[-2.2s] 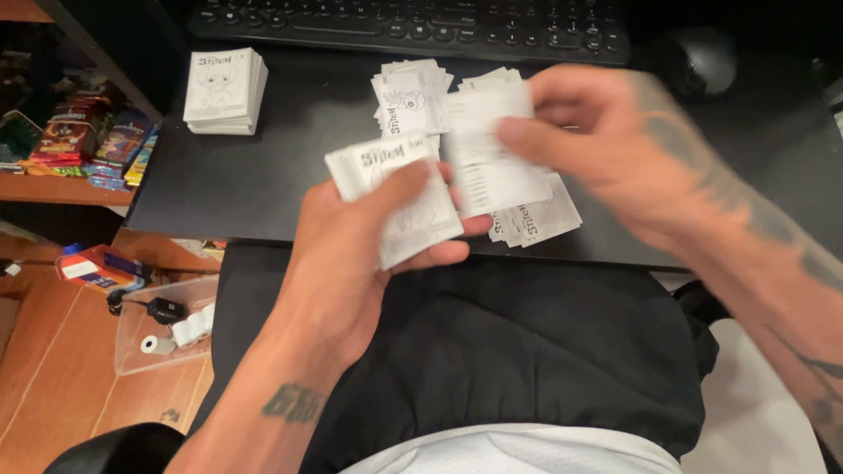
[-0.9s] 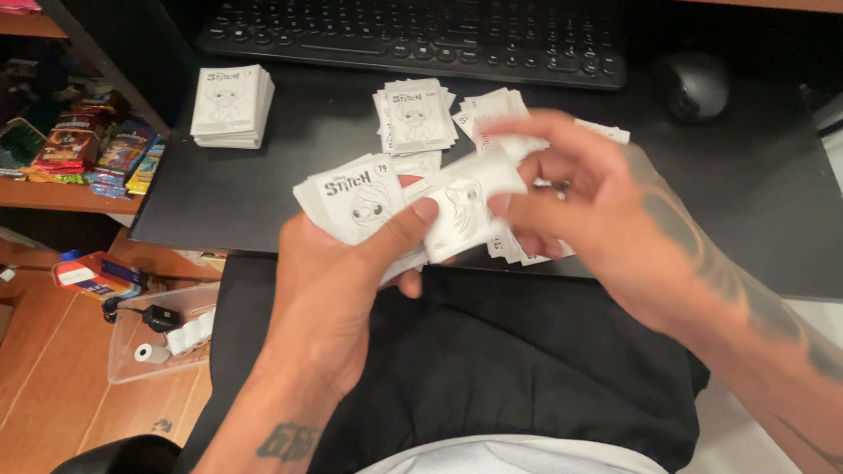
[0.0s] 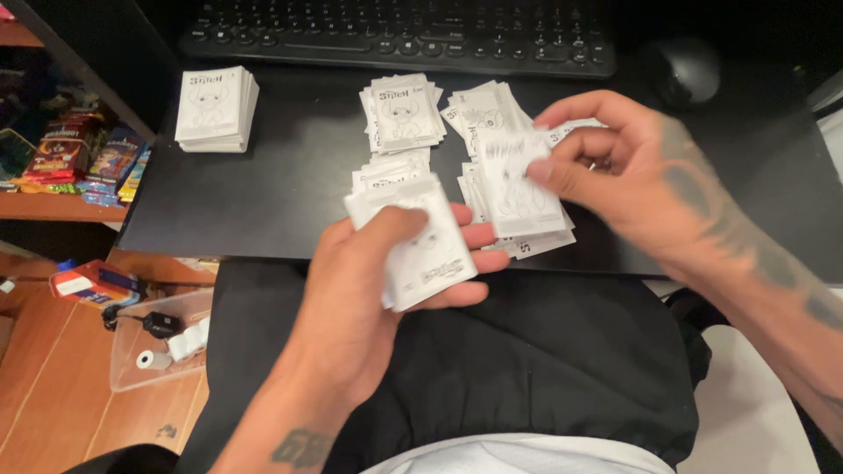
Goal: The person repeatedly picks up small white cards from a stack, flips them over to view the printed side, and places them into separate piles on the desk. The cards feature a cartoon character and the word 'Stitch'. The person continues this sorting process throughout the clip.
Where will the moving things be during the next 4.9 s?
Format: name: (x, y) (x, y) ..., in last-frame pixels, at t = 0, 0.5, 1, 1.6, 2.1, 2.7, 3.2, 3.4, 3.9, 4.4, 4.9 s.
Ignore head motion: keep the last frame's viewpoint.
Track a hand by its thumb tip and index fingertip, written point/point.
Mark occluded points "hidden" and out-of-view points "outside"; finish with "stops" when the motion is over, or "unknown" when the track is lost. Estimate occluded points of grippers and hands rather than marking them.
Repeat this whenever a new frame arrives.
handful of white Stitch cards: (411, 242) (384, 229) (254, 257) (322, 225) (368, 210) (361, 199) (346, 221) (301, 246) (335, 241) (323, 221) (332, 234)
white Stitch card: (520, 182) hidden hidden hidden (522, 204) (522, 204) hidden hidden hidden hidden hidden
white Stitch card: (421, 246) (473, 212) (408, 197) hidden hidden hidden hidden hidden hidden hidden hidden
white Stitch card: hidden hidden (263, 255) (445, 202) (498, 110) (482, 106) hidden hidden hidden hidden hidden
white Stitch card: hidden hidden hidden (322, 221) (380, 206) (471, 177) hidden hidden hidden hidden hidden
white Stitch card: hidden hidden hidden hidden hidden hidden (484, 211) (420, 186) hidden hidden hidden
white Stitch card: hidden hidden hidden hidden hidden hidden (352, 219) (313, 241) (406, 202) (378, 111) (392, 107)
white Stitch card: hidden hidden hidden hidden hidden hidden hidden hidden hidden (355, 218) (505, 132)
left hand: (433, 209)/(469, 209) (471, 245)/(471, 211) (260, 226)/(323, 225) (410, 226)/(401, 199) (369, 180)/(421, 172) (446, 196)/(438, 172) (352, 178)/(405, 189) (307, 208)/(354, 204) (360, 209)/(397, 205) (346, 182)/(373, 175) (345, 197)/(386, 192)
right hand: (529, 173)/(539, 153) (492, 199)/(490, 143) (415, 186)/(411, 154) (462, 211)/(465, 144) (506, 101)/(505, 71) (491, 142)/(475, 88) (495, 186)/(486, 145) (428, 164)/(433, 137) (412, 186)/(422, 175) (376, 93)/(399, 96) (502, 126)/(504, 85)

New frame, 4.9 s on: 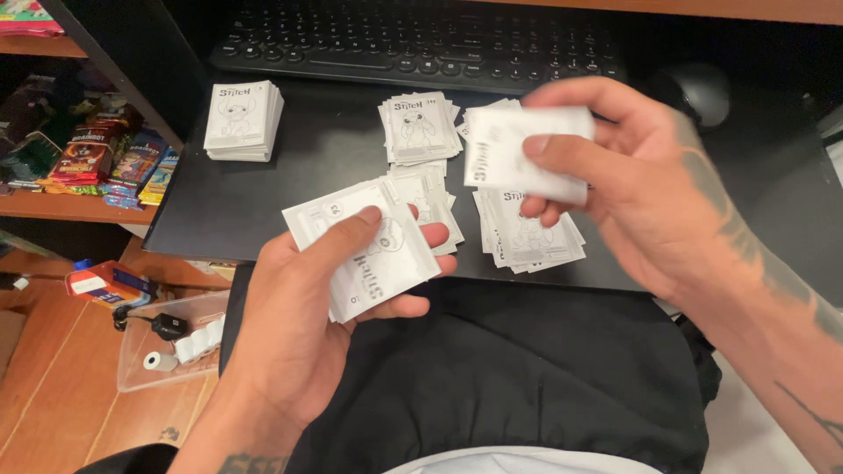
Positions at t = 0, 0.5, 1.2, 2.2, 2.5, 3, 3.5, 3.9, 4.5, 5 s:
handful of white Stitch cards: (362, 248) (415, 236) (433, 235) (358, 260) (417, 233) (433, 230) (425, 255) (414, 252) (365, 243) (283, 250)
white Stitch card: (529, 154) (499, 140) (497, 133) (497, 133) (497, 133) hidden hidden hidden hidden hidden
white Stitch card: (369, 248) (443, 236) (537, 231) (537, 231) hidden hidden hidden hidden hidden hidden
white Stitch card: hidden hidden (473, 235) (407, 130) (416, 130) hidden hidden hidden hidden hidden
white Stitch card: hidden hidden hidden (368, 257) (509, 189) (434, 128) (434, 128) hidden hidden hidden
white Stitch card: hidden hidden hidden hidden (420, 233) (494, 213) hidden hidden hidden hidden
white Stitch card: hidden hidden hidden hidden hidden hidden (430, 255) (472, 209) hidden hidden
white Stitch card: hidden hidden hidden hidden hidden hidden hidden hidden (435, 216) (408, 209)
left hand: (379, 213)/(413, 208) (457, 207)/(458, 194) (475, 203)/(483, 195) (372, 226)/(393, 213) (441, 199)/(471, 189) (483, 212)/(503, 205) (469, 228)/(488, 217) (451, 221)/(479, 216) (429, 227)/(439, 217) (292, 229)/(338, 223)
right hand: (527, 149)/(530, 111) (505, 126)/(519, 98) (528, 177)/(519, 184) (425, 117)/(428, 87) (526, 181)/(524, 170) (514, 192)/(528, 190) (512, 202)/(517, 194) (485, 190)/(502, 186) (454, 198)/(462, 177) (406, 187)/(412, 172)

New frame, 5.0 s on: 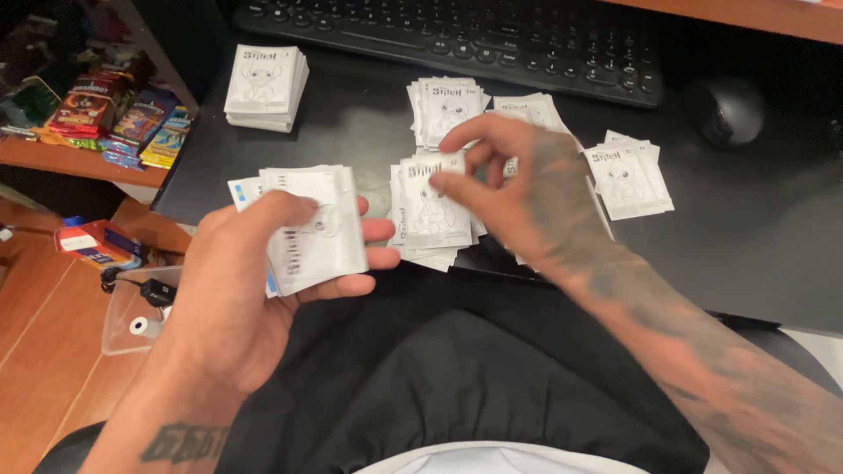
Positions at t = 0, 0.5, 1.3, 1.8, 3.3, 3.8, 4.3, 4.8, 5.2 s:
handful of white Stitch cards: (306, 229) (342, 187) (418, 216) (453, 226) (436, 237) (432, 169) (350, 229) (359, 236) (391, 237)
white Stitch card: (316, 226) (407, 143) (462, 116) (462, 116) (462, 116) hidden hidden hidden hidden
white Stitch card: hidden hidden (443, 216) (572, 230) hidden hidden hidden hidden hidden
white Stitch card: hidden hidden hidden hidden (483, 270) (536, 216) (445, 202) hidden hidden
white Stitch card: hidden hidden hidden hidden (426, 219) (425, 164) (379, 226) (450, 206) hidden
white Stitch card: hidden hidden hidden hidden hidden hidden hidden (383, 236) (559, 218)
left hand: (319, 207)/(363, 206) (381, 157)/(395, 156) (457, 198)/(451, 188) (498, 199)/(504, 190) (508, 259)/(487, 250) (519, 194)/(505, 187) (381, 201)/(385, 189) (381, 215)/(382, 200) (414, 202)/(447, 200)
right hand: (435, 175)/(443, 159) (417, 135)/(442, 129) (551, 204)/(553, 170) (548, 175)/(553, 164) (498, 226)/(489, 194) (558, 214)/(564, 148) (451, 185)/(454, 165) (443, 190)/(449, 162) (557, 211)/(567, 175)

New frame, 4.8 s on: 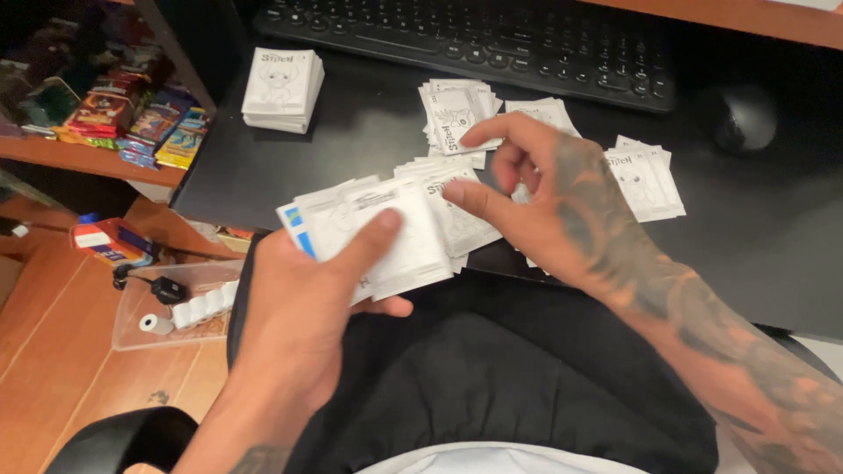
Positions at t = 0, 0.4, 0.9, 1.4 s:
handful of white Stitch cards: (369, 240) (401, 240) (385, 207) (299, 223)
white Stitch card: (393, 240) (566, 224) hidden hidden
white Stitch card: hidden (419, 243) (486, 245) (436, 199)
left hand: (391, 219)/(391, 204) (424, 206)/(455, 205) (458, 215)/(444, 193) (313, 196)/(334, 186)
right hand: (451, 195)/(458, 167) (564, 217)/(574, 181) (510, 223)/(514, 188) (464, 190)/(453, 152)

